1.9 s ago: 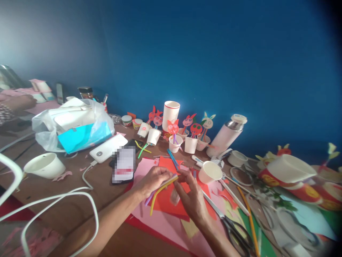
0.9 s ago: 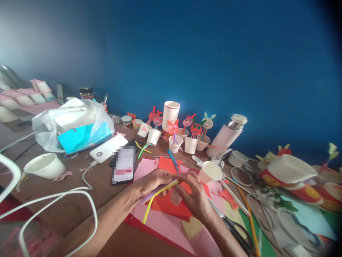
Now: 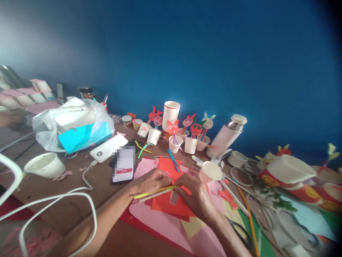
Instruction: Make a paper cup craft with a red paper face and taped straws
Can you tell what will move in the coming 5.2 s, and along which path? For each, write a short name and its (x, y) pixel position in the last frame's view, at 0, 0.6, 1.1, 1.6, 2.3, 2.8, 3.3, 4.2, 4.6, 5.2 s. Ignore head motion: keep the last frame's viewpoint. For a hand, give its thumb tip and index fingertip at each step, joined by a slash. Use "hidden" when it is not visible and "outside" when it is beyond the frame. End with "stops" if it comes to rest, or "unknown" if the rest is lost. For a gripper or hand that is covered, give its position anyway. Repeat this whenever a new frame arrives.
bundle of yellow, purple and white straws: (156, 192) (166, 185) (165, 175) (167, 174) (169, 175) (169, 178) (157, 188) (156, 193) (169, 180) (169, 171)
roll of clear tape: (174, 197) (173, 199) (172, 184) (174, 177) (174, 179) (166, 186) hidden hidden hidden (176, 176)
left hand: (174, 181)/(166, 192) (171, 188)/(167, 196) (172, 174)/(169, 180) (173, 174)/(170, 180) (175, 174)/(171, 181) (176, 176)/(174, 183) (174, 180)/(171, 187) (174, 186)/(172, 185) (177, 183)/(177, 186) (172, 172)/(176, 172)
right hand: (176, 187)/(175, 188) (174, 186)/(173, 186) (175, 182)/(176, 184) (176, 182)/(176, 184) (177, 182)/(179, 188) (176, 182)/(176, 179) (175, 186)/(174, 176) (177, 189)/(172, 185) (179, 182)/(178, 183) (177, 181)/(180, 183)

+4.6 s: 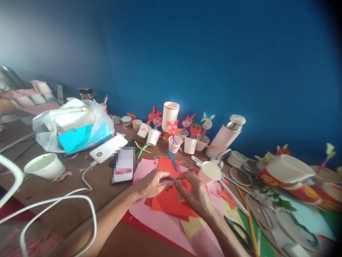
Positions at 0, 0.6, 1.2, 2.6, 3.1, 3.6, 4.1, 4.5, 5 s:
bundle of yellow, purple and white straws: (168, 181) (168, 172) (173, 178) (173, 177) (173, 178) (173, 176) (170, 181) (170, 181) (164, 187)
left hand: (176, 183)/(177, 186) (172, 172)/(176, 172) (177, 175)/(179, 180) (176, 176)/(178, 180) (174, 175)/(176, 177) (175, 173)/(177, 177) (177, 174)/(178, 180) (176, 174)/(177, 180) (177, 174)/(177, 173)
right hand: (178, 182)/(178, 183) (177, 181)/(180, 183) (180, 180)/(184, 190) (179, 183)/(183, 193) (179, 182)/(184, 192) (182, 181)/(180, 180) (180, 181)/(177, 179) (179, 181)/(174, 175) (182, 181)/(175, 182)

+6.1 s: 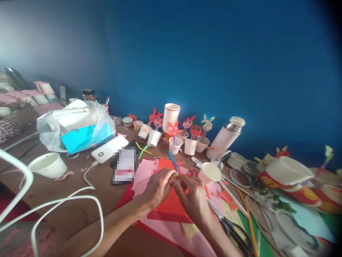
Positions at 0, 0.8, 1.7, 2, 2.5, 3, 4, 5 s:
bundle of yellow, purple and white straws: (174, 177) (175, 177) (171, 179) (171, 179) (172, 179) (173, 179) (162, 189) (161, 193)
left hand: (171, 178)/(178, 174) (174, 177)/(178, 175) (176, 181)/(179, 178) (178, 180)/(179, 177) (176, 177)/(178, 180) (176, 176)/(177, 183) (175, 172)/(179, 179) (175, 179)/(177, 177)

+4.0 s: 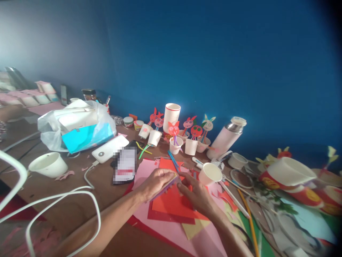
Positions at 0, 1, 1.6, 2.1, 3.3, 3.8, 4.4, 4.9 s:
bundle of yellow, purple and white straws: (162, 189) (161, 193) (172, 182) (171, 180) (171, 175) (172, 182) (165, 189) (161, 193)
left hand: (176, 172)/(180, 179) (176, 179)/(178, 177) (179, 179)/(177, 182) (175, 179)/(180, 178) (176, 174)/(179, 176) (179, 178)/(180, 183) (179, 181)/(179, 182) (179, 183)/(178, 186)
right hand: (180, 183)/(176, 176) (180, 185)/(176, 178) (179, 183)/(178, 184) (183, 178)/(181, 171) (181, 182)/(176, 178) (186, 189)/(176, 185) (185, 186)/(177, 186) (186, 191)/(181, 190)

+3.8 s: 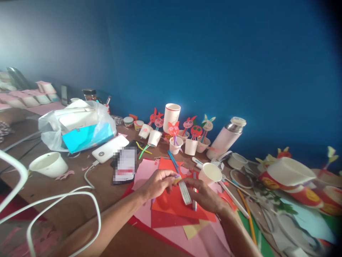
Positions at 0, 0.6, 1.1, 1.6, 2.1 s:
bundle of yellow, purple and white straws: (172, 181) (165, 189) (161, 192) stops
left hand: (179, 177)/(180, 182) (179, 181)/(178, 182) (179, 183)/(178, 186) (177, 183)/(178, 184) (173, 182)/(173, 181)
right hand: (186, 189)/(176, 185) (185, 186)/(176, 186) (186, 191)/(180, 189) (185, 188)/(180, 186) (185, 182)/(180, 174)

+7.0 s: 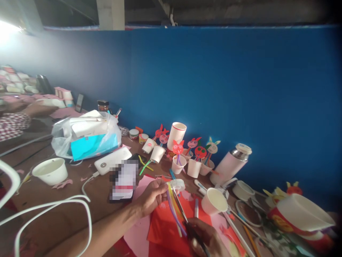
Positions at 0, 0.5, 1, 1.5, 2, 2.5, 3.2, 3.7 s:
bundle of yellow, purple and white straws: (175, 207) (176, 214) (176, 214) (175, 214) (175, 213) (167, 189) (170, 203) (162, 208)
black-handled scissors: (183, 216) (184, 219) (183, 219) (182, 220) (185, 218) (198, 212) (185, 218) hidden
left hand: (170, 185)/(167, 188) (172, 190)/(169, 194) (171, 189)/(167, 193) (171, 189)/(168, 192) (170, 188)/(167, 191) (160, 174)/(157, 174) (162, 181)/(161, 180) (158, 183)/(159, 179)
right hand: (191, 241)/(185, 227) (190, 238)/(183, 225) (185, 234)/(180, 222) (181, 236)/(179, 221) (184, 230)/(182, 218) (200, 222)/(197, 214) (195, 234)/(189, 222) unknown

